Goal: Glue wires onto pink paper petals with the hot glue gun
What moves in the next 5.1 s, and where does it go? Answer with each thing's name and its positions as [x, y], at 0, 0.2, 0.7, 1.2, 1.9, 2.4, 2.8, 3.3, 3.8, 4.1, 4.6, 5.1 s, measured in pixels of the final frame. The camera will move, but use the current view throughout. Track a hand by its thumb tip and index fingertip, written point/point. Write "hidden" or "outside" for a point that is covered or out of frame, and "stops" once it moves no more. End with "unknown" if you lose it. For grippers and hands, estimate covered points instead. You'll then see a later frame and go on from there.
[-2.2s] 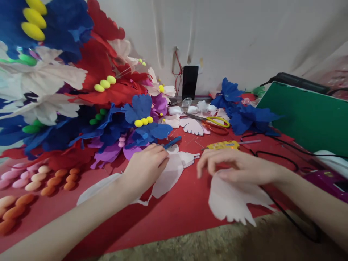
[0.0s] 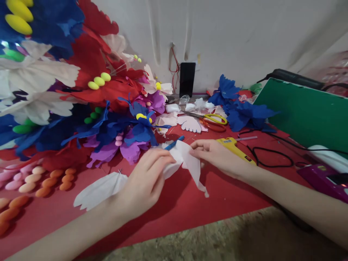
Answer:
pink paper wing petal: [186, 159] [185, 167] [180, 185] [178, 181] [178, 182] [179, 181] stops
blue paper butterfly with yellow beads: [143, 120] [143, 120] [143, 120] [140, 113] [126, 116] [133, 114] [130, 98] [118, 137] [131, 136] [137, 147] [136, 149] [149, 117]
left hand: [160, 167]/[176, 165] [183, 198]/[188, 175] [178, 194]/[182, 199] [175, 196]/[181, 200] [176, 193]/[178, 200] [176, 194]/[179, 200] stops
right hand: [187, 152]/[189, 155] [186, 155]/[186, 160] [178, 139]/[172, 133] [157, 123]/[159, 131] [134, 133]/[132, 128] [146, 127]/[144, 129] [154, 116]/[151, 119] [143, 133]/[139, 138] [150, 128]/[143, 132] [158, 128]/[147, 133] [157, 120]/[154, 123] [165, 104]/[164, 105]

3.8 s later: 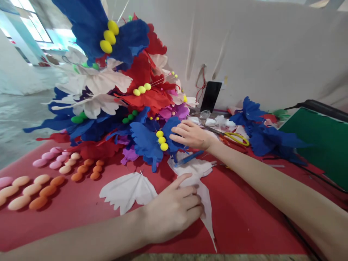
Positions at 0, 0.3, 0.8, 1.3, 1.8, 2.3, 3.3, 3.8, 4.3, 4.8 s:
blue paper butterfly with yellow beads: [162, 141] [166, 153] [169, 154] [179, 126] [171, 132] stops
thin metal wire: hidden hidden hidden hidden hidden hidden hidden hidden [217, 90] [205, 89]
right hand: [177, 136]/[169, 139] [185, 138]/[174, 140] [188, 130]/[182, 133] [193, 116]/[191, 117] [178, 123]/[178, 125] [210, 121]/[212, 123] [211, 118]/[212, 115] [212, 117]/[213, 113] [214, 92]/[214, 90] [220, 92]/[198, 96]

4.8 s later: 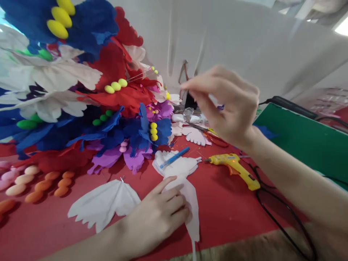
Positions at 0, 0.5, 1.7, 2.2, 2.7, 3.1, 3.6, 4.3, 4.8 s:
pink paper wing petal: [190, 199] [217, 238] [202, 242] [199, 243] [200, 240] [204, 232] [204, 231] [200, 216] [200, 216]
thin metal wire: [180, 87] hidden [207, 187] [209, 194] [211, 193] [209, 190] [209, 190] [209, 196] [230, 184]
left hand: [186, 211]/[186, 219] outside/[223, 252] [184, 230]/[196, 232] [181, 236]/[190, 228] [184, 244]/[194, 228] [185, 241]/[192, 236] [185, 241]/[192, 236] [181, 219]/[185, 214] [195, 200]/[196, 207]
right hand: [195, 91]/[173, 94] [215, 183]/[197, 183] [201, 219]/[193, 230] [197, 223]/[191, 233] [200, 219]/[193, 222] [203, 201]/[197, 206] [205, 197]/[202, 204] [208, 195]/[204, 198] [205, 199]/[199, 200]

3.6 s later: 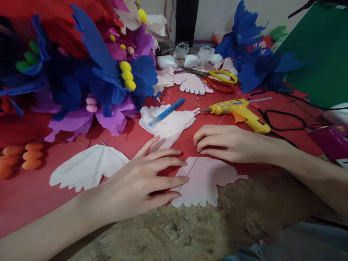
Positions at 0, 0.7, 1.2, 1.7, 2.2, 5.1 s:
pink paper wing petal: [201, 180] [185, 160] stops
thin metal wire: [207, 141] [207, 147] [237, 128] [232, 131] [234, 110] [199, 105]
scissors with yellow and red handles: [209, 75] [209, 75] [209, 75] [209, 75] [209, 75] [216, 106]
left hand: [180, 191]/[188, 185] [173, 174]/[179, 167] [189, 153]/[190, 160] [186, 136]/[183, 141] [196, 154]/[190, 161] [195, 108]/[186, 119]
right hand: [202, 148]/[199, 156] [206, 146]/[201, 150] [201, 150]/[194, 152] [242, 167]/[225, 166] [208, 82]/[210, 75] [199, 118]/[215, 129]

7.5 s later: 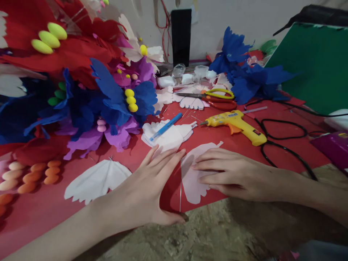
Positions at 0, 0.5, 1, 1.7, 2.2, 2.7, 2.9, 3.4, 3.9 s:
thin metal wire: [181, 184] [181, 183] [181, 183] [192, 175] stops
left hand: [182, 229]/[187, 154] [184, 224]/[182, 153] [185, 221]/[184, 154] [200, 205]/[192, 150] [201, 206]/[192, 150] [202, 209]/[192, 155] [203, 200]/[192, 155] [201, 203]/[192, 151] [201, 204]/[190, 150]
right hand: [211, 188]/[199, 186] [210, 202]/[191, 189] [210, 199]/[191, 189] [210, 198]/[191, 191] [212, 196]/[194, 189] stops

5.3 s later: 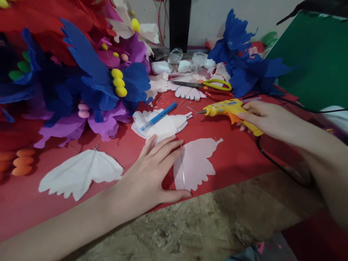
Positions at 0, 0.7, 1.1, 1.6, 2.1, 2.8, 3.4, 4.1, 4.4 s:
yellow hot glue gun: [233, 110] [222, 120] [212, 133] [210, 137] [211, 131] [219, 119] [218, 119] [217, 133] [212, 143]
right hand: [232, 108]/[237, 119] [221, 145]/[226, 114] [218, 151]/[221, 134] [219, 153]/[219, 134] [217, 147]/[220, 132] [219, 134]/[224, 116] [217, 133]/[226, 116] [213, 156]/[228, 135] [216, 162]/[222, 140]

